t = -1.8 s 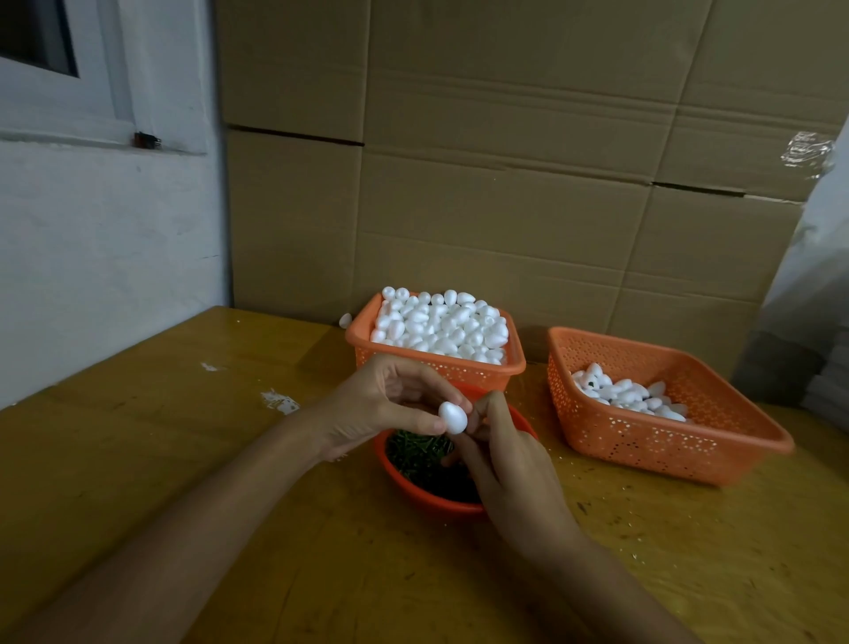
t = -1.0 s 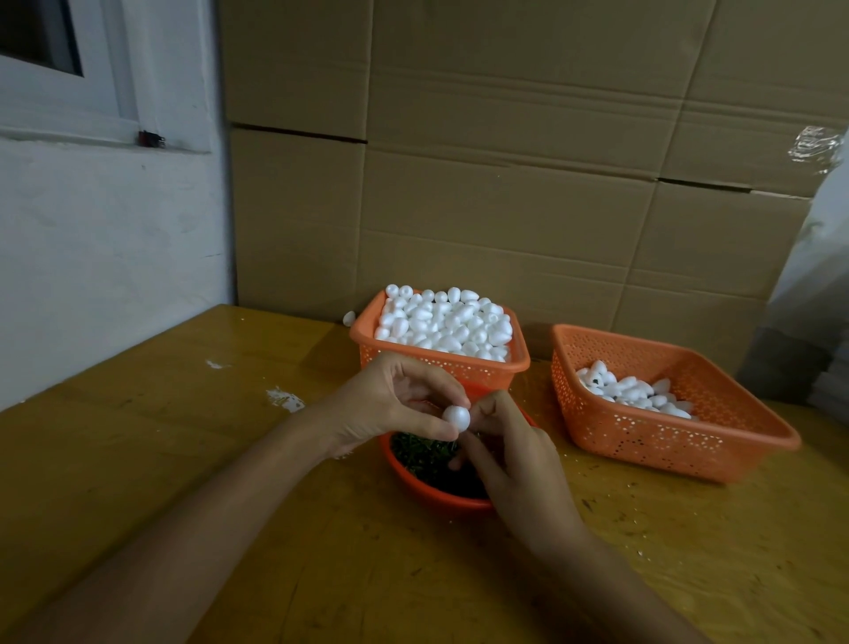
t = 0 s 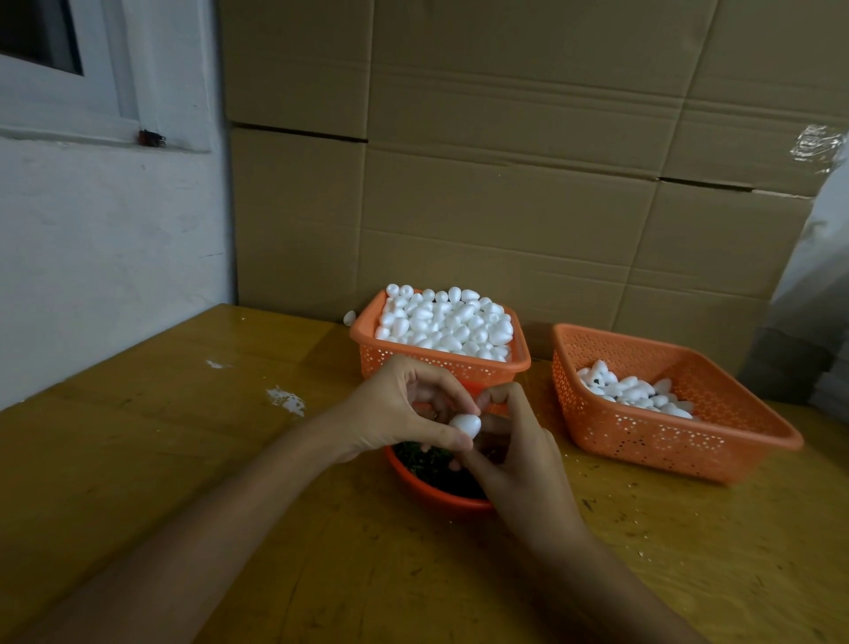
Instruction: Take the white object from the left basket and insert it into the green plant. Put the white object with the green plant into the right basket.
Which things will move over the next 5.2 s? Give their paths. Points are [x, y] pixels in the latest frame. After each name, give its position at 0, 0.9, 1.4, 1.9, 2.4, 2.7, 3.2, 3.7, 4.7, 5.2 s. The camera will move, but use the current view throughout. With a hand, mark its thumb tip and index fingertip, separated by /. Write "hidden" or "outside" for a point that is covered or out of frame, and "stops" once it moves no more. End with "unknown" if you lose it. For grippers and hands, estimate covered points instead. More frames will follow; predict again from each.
white foam bud: [466, 426] [473, 406] [639, 332] [650, 387] hidden hidden hidden hidden hidden hidden
left hand: [472, 444]/[475, 412] [478, 413]/[475, 397] [468, 389]/[472, 392] [470, 392]/[474, 396] [470, 389]/[465, 413] [463, 390]/[456, 417] [445, 373]/[436, 334] [443, 334]/[418, 347] [428, 321]/[417, 322] [469, 411]/[467, 397]
right hand: [447, 438]/[473, 411] [457, 428]/[481, 397] [627, 354]/[647, 311] [647, 389]/[645, 371] [558, 371]/[557, 361] [437, 456]/[450, 484] [436, 451]/[435, 472] [435, 454]/[431, 476] [435, 453]/[433, 475] [431, 453]/[429, 455]

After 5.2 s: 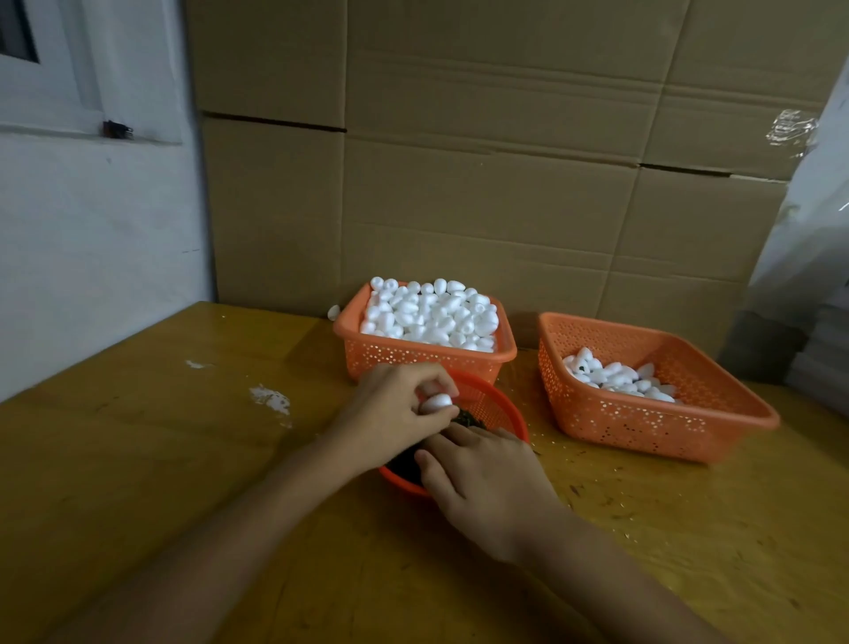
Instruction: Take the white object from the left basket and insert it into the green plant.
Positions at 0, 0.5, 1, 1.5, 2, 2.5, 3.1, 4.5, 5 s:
white foam bud: [436, 402] [436, 390] [429, 390] [430, 392] [435, 390] [435, 386] [430, 378] [433, 366] [435, 374]
left hand: [458, 405]/[455, 391] [455, 394]/[448, 388] [437, 390]/[446, 383] [434, 403]/[443, 373] [437, 405]/[451, 379] [444, 391]/[450, 380] [435, 385]/[445, 353] [442, 379]/[432, 353] [442, 390]/[434, 364]
right hand: [420, 448]/[418, 450] [435, 452]/[426, 437] [455, 418]/[455, 400] [470, 402]/[468, 393] [468, 410]/[465, 395] [473, 407]/[471, 394] [501, 428]/[460, 398] [506, 442]/[457, 416] [504, 440]/[457, 415]

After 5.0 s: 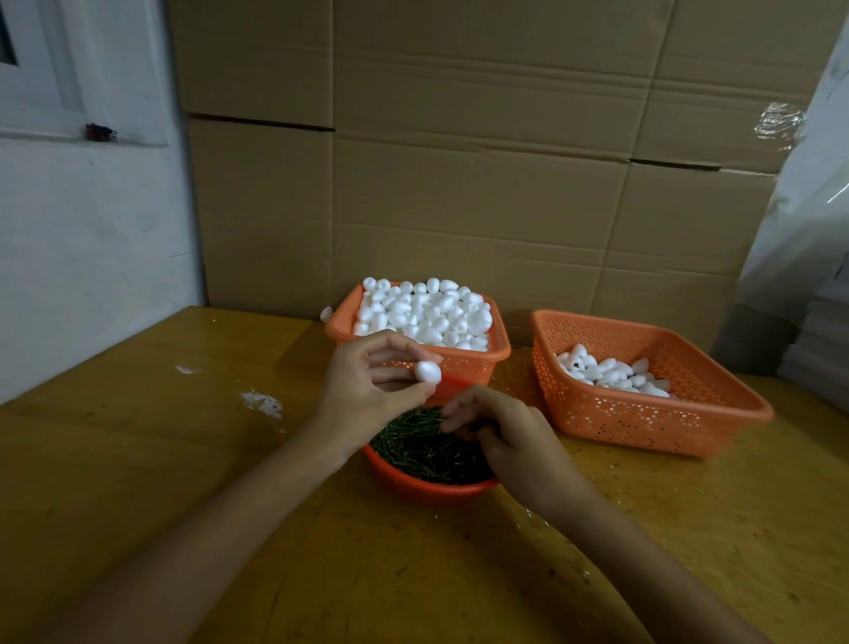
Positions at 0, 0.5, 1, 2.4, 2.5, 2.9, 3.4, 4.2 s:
right hand: [497, 438]/[449, 415] [495, 437]/[449, 416] [495, 438]/[449, 417] [473, 428]/[453, 409] [469, 428]/[450, 406] [463, 429]/[438, 403] [485, 426]/[434, 385] [471, 423]/[456, 401]

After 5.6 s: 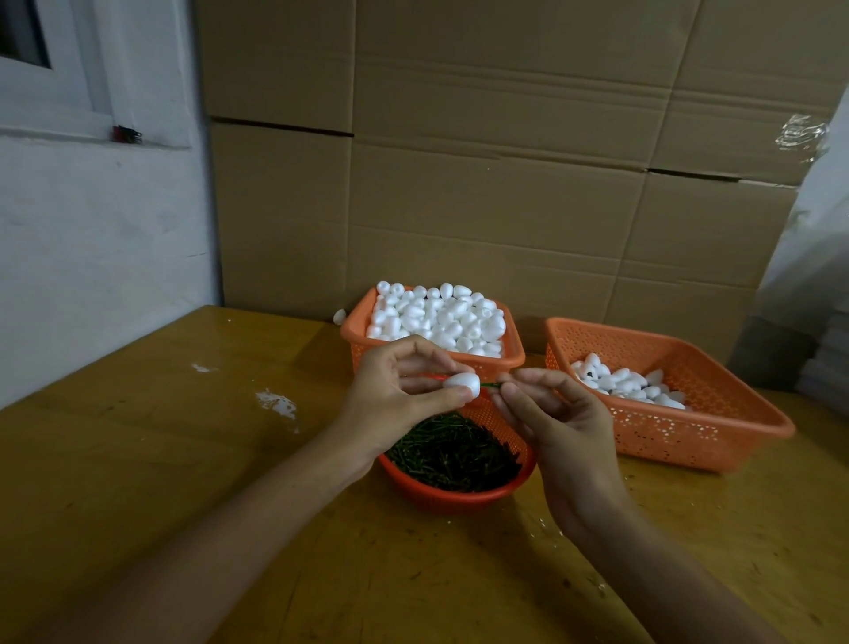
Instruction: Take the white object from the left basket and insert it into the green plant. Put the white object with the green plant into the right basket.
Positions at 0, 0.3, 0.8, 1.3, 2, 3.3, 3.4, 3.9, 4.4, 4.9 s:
white foam bud: [463, 385] [461, 383] [461, 385] [464, 397] [473, 409] [659, 362] hidden hidden hidden hidden
left hand: [470, 394]/[453, 370] [469, 393]/[454, 365] [468, 396]/[454, 367] [471, 410]/[452, 381] [479, 421]/[474, 389] [461, 382]/[459, 391] [462, 398]/[453, 412] [455, 441]/[430, 460] [454, 433]/[429, 452] [474, 337]/[487, 319]
right hand: [508, 397]/[512, 377] [509, 393]/[515, 375] [496, 403]/[499, 386] [496, 410]/[497, 404] [474, 427]/[466, 415] [663, 380]/[674, 387] [657, 384]/[680, 380] [459, 430]/[453, 464] [459, 436]/[463, 469] [458, 437]/[466, 473]

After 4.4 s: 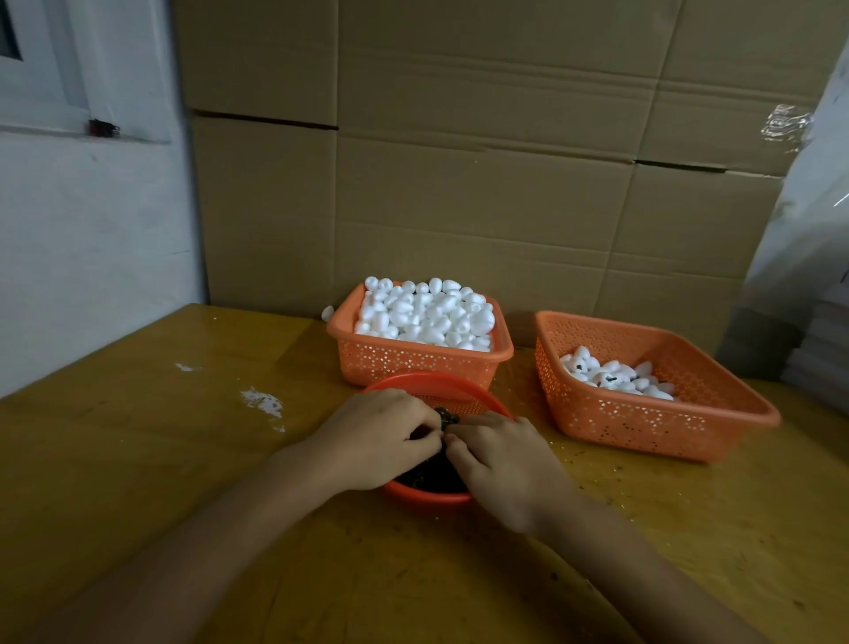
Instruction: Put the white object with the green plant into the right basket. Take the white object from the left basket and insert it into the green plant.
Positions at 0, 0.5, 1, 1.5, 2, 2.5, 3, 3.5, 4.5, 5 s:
white foam bud: hidden hidden hidden hidden [464, 342] [423, 382] [423, 393] [422, 383] [428, 391] [425, 393]
left hand: [444, 429]/[418, 448] [463, 331]/[476, 313] [454, 336]/[442, 354] [450, 319]/[463, 305] [474, 337]/[466, 325] [438, 390]/[430, 366] [431, 401]/[426, 370] [427, 393]/[418, 364] [434, 413]/[426, 382] [431, 413]/[431, 382]
right hand: [448, 431]/[453, 464] [447, 432]/[456, 468] [444, 429]/[455, 466] [447, 430]/[459, 467] [446, 427]/[457, 464] [456, 434]/[440, 421] [468, 413]/[459, 404] [476, 393]/[473, 377] [457, 415]/[457, 408] [457, 414]/[456, 408]

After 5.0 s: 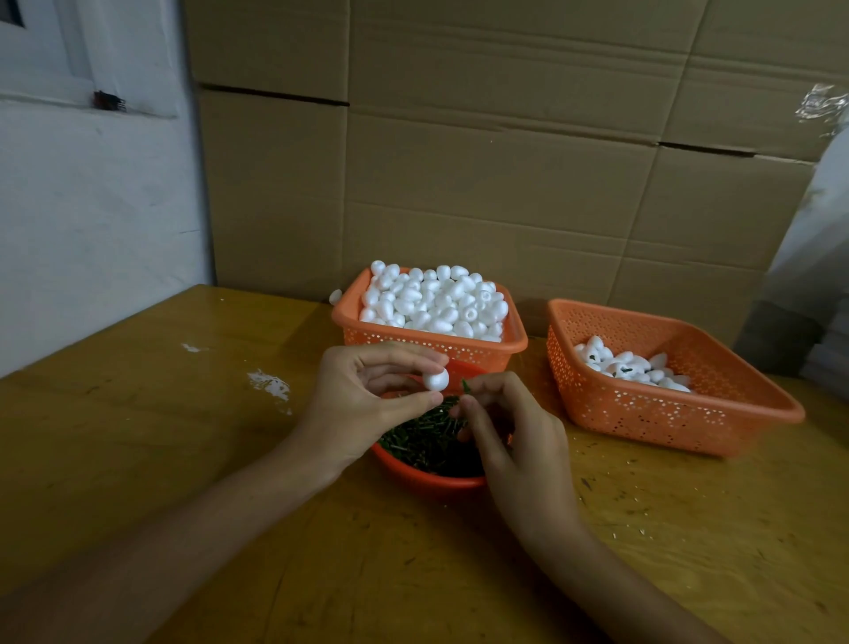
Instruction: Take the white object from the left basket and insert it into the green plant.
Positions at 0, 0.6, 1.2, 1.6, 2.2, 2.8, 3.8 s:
white foam bud: [435, 378] [429, 385] [430, 385] [426, 380] [425, 369] [424, 365] [439, 380]
left hand: [441, 400]/[441, 367] [446, 402]/[444, 372] [451, 397]/[440, 369] [447, 393]/[434, 367] [443, 380]/[430, 359] [442, 372]/[425, 347] [441, 384]/[440, 358]
right hand: [467, 401]/[466, 395] [464, 404]/[462, 399] [462, 407]/[456, 401] [460, 407]/[455, 401] [460, 407]/[455, 403] [456, 409]/[452, 406] [451, 411]/[462, 407]

